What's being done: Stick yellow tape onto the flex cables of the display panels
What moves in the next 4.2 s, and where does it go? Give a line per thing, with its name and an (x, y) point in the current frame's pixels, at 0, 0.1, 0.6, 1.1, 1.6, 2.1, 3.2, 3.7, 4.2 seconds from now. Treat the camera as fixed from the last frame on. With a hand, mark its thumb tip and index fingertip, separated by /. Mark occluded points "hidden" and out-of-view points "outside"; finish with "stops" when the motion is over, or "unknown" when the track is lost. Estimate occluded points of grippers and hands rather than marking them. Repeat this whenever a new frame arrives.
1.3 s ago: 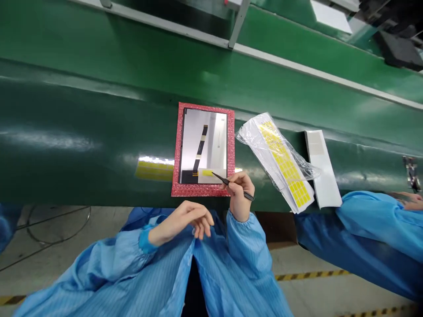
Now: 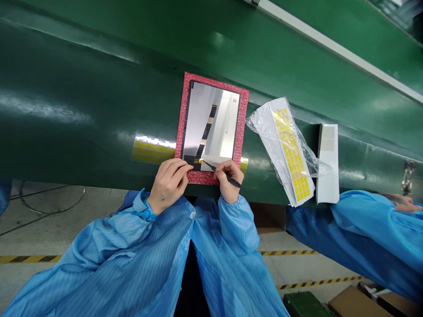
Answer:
black tweezers: (222, 173) (223, 173) (222, 173) (222, 173) (223, 174) (261, 173) (262, 172) (264, 173) (266, 173)
left hand: (184, 173)/(193, 168) (184, 173)/(193, 167) (188, 172)/(196, 158) (191, 173)/(196, 160) (196, 173)/(202, 159) (195, 174)/(205, 160) (181, 128)/(179, 129) unknown
right hand: (218, 170)/(217, 172) (218, 170)/(217, 172) (217, 170)/(216, 171) (217, 170)/(215, 171) (223, 171)/(221, 171) (259, 168)/(260, 168) (260, 169)/(261, 169) (261, 168)/(263, 167) (263, 169)/(265, 168)

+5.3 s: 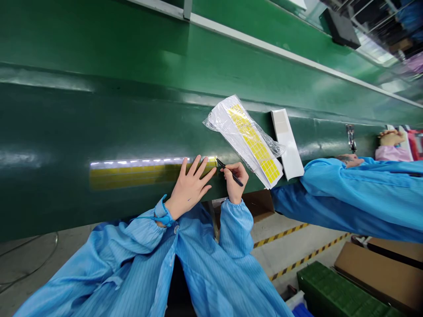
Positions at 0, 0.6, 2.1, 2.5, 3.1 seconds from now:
black tweezers: (229, 172) (230, 172) (236, 167) stops
right hand: (225, 168)/(226, 170) (226, 169)/(227, 171) (236, 164)/(237, 165) stops

